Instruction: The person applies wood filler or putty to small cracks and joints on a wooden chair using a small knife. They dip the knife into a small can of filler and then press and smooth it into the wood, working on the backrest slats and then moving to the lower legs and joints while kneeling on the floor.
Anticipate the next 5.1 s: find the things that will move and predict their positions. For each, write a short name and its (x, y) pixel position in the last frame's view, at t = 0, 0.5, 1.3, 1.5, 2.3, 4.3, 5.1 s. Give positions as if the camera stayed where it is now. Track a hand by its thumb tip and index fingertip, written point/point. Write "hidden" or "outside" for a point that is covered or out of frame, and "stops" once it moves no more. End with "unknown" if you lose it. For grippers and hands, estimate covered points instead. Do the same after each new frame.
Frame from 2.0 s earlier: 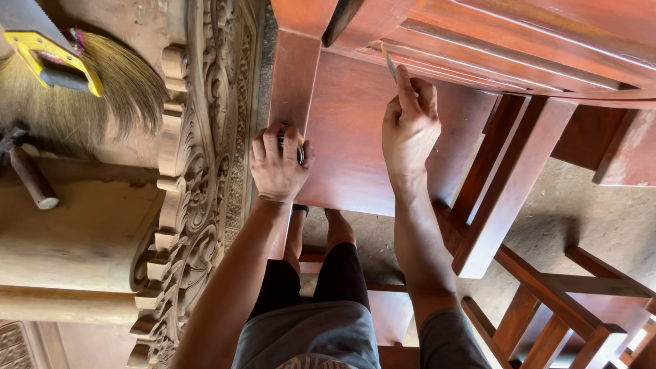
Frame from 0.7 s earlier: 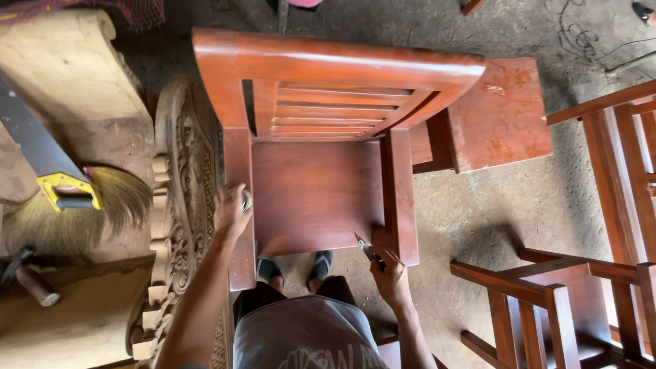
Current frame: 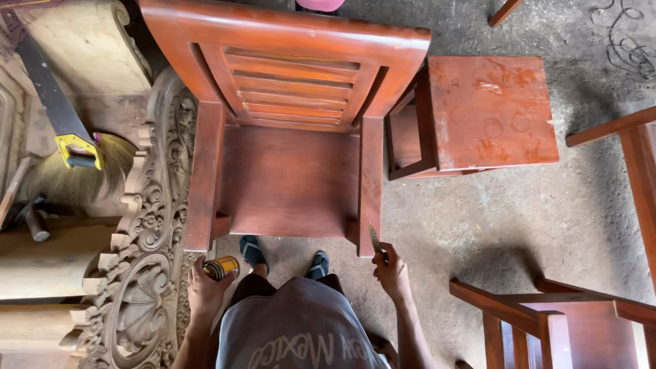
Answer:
small knife with dark handle: (377, 245) (381, 254) (383, 255) (372, 263) (390, 240) (431, 188) (493, 240)
small yellow can of wood filler: (222, 269) (229, 278) (175, 202) (220, 126) (312, 51) (283, 26) (405, 258)
round metal can lid: (212, 271) (215, 281) (157, 206) (200, 125) hidden hidden hidden
red-brown wooden armchair with slatted back: (290, 177) (290, 177) (290, 177) (300, 182) (284, 175) (302, 146) (322, 180)
left hand: (235, 273)/(201, 257) (242, 283)/(204, 275) (183, 210)/(151, 194) (225, 137)/(197, 100) (324, 47)/outside (304, 34)/outside (414, 261)/(389, 251)
right hand: (380, 256)/(378, 247) (379, 263)/(373, 261) (378, 242)/(376, 246) (372, 243)/(370, 249) (384, 228)/(383, 234) (418, 184)/(424, 186) (485, 247)/(483, 244)

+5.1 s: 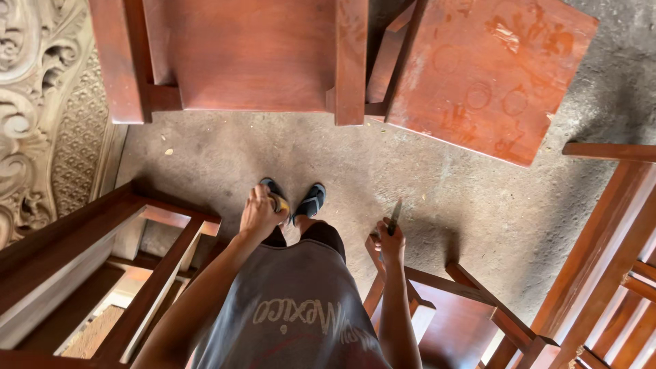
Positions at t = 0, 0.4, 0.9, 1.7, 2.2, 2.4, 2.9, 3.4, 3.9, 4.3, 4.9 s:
small knife with dark handle: (394, 219) (344, 195) (355, 125) (374, 140) (311, 142) (291, 143) (301, 150) (305, 149) (311, 144) (302, 153) (299, 149)
small yellow can of wood filler: (279, 205) (274, 202) (276, 171) (281, 141) (283, 149) (283, 148) (288, 151) (288, 151) (282, 145) (289, 144) (294, 147)
round metal can lid: hidden hidden (272, 172) (279, 140) (282, 148) (281, 148) (276, 154) (277, 155) (275, 149) (282, 149) (288, 152)
left hand: (286, 212)/(264, 191) (281, 203)/(260, 186) (285, 175)/(267, 165) (285, 143)/(274, 134) (287, 153)/(279, 142) (286, 153)/(277, 143) (289, 160)/(275, 146) (292, 163)/(282, 143) (287, 153)/(276, 134) (293, 154)/(282, 132) (296, 157)/(290, 136)
right hand: (381, 224)/(384, 220) (330, 203)/(336, 196) (337, 133)/(354, 117) (364, 127)/(382, 117) (315, 137)/(308, 134) (290, 143)/(293, 134) (290, 160)/(296, 141) (291, 160)/(295, 143) (309, 149)/(310, 147) (305, 157)/(304, 151) (309, 157)/(307, 154)

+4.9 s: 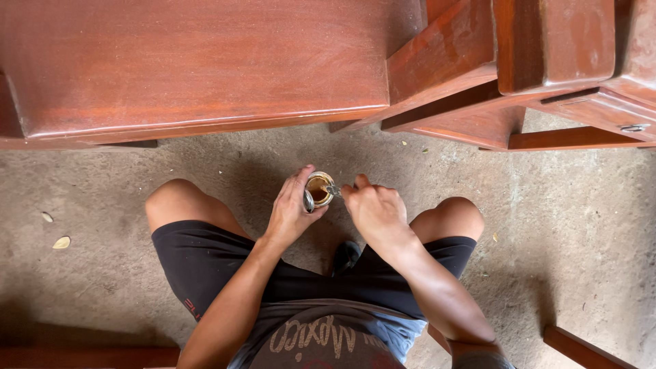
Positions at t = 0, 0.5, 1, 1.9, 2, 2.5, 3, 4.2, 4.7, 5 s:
small knife with dark handle: (335, 191) (355, 199) (365, 195) (283, 158) (232, 152) (127, 170) (78, 212) (84, 150) (47, 173) (45, 149)
small yellow can of wood filler: (319, 189) (311, 186) (300, 178) (283, 166) (257, 159) (170, 195) (61, 238) (124, 217) (217, 178) (219, 174)
round metal can lid: (309, 201) (302, 198) hidden hidden hidden (167, 196) (58, 250) (118, 218) hidden hidden
left hand: (324, 207)/(310, 165) (318, 204)/(301, 160) (300, 185)/(306, 175) (283, 180)/(280, 157) (274, 182)/(257, 156) (190, 207)/(149, 181) (105, 239)/(16, 243) (152, 228)/(101, 201) (231, 196)/(210, 168) (231, 190)/(215, 167)
right hand: (361, 204)/(355, 198) (365, 210)/(362, 197) (367, 207)/(367, 194) (290, 169)/(290, 155) (246, 166)/(239, 146) (148, 178)/(129, 161) (118, 207)/(80, 204) (99, 150)/(75, 129) (70, 172)/(50, 153) (74, 151)/(53, 139)

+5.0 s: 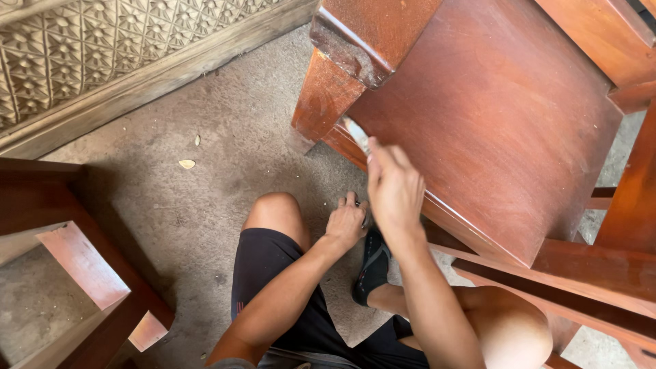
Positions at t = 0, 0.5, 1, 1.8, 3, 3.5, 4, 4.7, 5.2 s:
small knife with dark handle: (364, 142) (380, 140) (365, 138) (370, 139) (361, 157) (371, 143) (351, 154) (351, 147) (347, 152)
small yellow can of wood filler: (364, 213) (366, 213) hidden hidden hidden hidden hidden (343, 196) (337, 196)
left hand: (362, 230)/(366, 207) (362, 230)/(367, 205) (363, 231)/(365, 207) (368, 235)/(374, 208) (373, 233)/(376, 205) (372, 234)/(373, 210) (379, 216)/(376, 200) (345, 211)/(339, 161) (341, 213)/(333, 163)
right hand: (379, 156)/(374, 141) (386, 154)/(386, 139) (379, 147)/(377, 135) (380, 145)/(380, 130) (367, 164)/(365, 147) (379, 152)/(380, 135) (359, 170)/(358, 155) (360, 169)/(360, 153) (357, 172)/(355, 161)

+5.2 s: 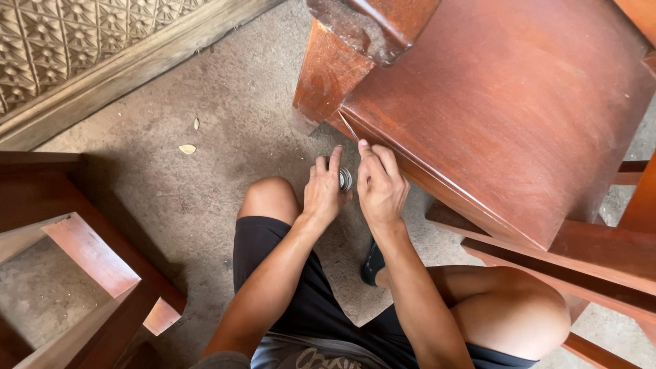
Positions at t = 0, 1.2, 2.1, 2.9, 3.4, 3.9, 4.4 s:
small knife with dark handle: (355, 135) (361, 130) (358, 129) (373, 135) (363, 136) (361, 139) (363, 134)
left hand: (348, 198)/(339, 145) (347, 197)/(332, 144) (347, 201)/(332, 147) (347, 202)/(333, 150) (345, 204)/(330, 150) stops
right hand: (366, 156)/(364, 144) (374, 151)/(370, 138) (367, 148)/(365, 136) (380, 145)/(386, 127) (368, 147)/(372, 135) (365, 147)/(368, 134) (368, 142)/(370, 129)

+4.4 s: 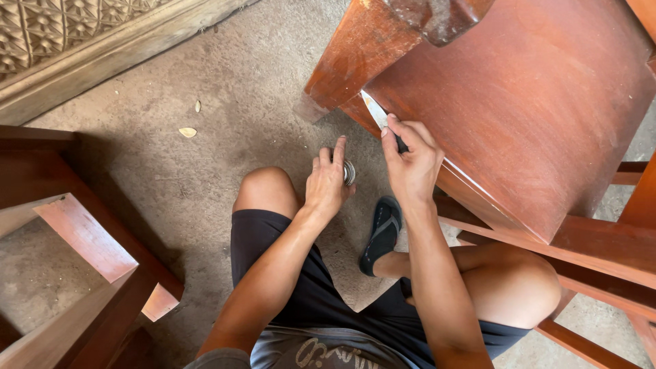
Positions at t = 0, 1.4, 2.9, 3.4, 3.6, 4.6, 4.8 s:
small knife with dark handle: (383, 122) (431, 105) (383, 125) (375, 114) (377, 113) (382, 109) (383, 106)
small yellow can of wood filler: (348, 173) (352, 157) (369, 175) (369, 178) (364, 176) (367, 175) (373, 177)
round metal can lid: (346, 172) (350, 155) (368, 174) (367, 177) (363, 175) (366, 173) (371, 176)
left hand: (352, 191)/(340, 137) (357, 176)/(348, 106) (370, 190)/(365, 135) (371, 191)/(365, 137) (367, 193)/(361, 135) (367, 191)/(364, 133) (372, 194)/(371, 138)
right hand: (388, 130)/(391, 117) (435, 111)/(444, 89) (389, 143)/(391, 127) (382, 136)/(382, 121) (386, 130)/(386, 119) (398, 124)/(394, 113) (399, 120)/(391, 109)

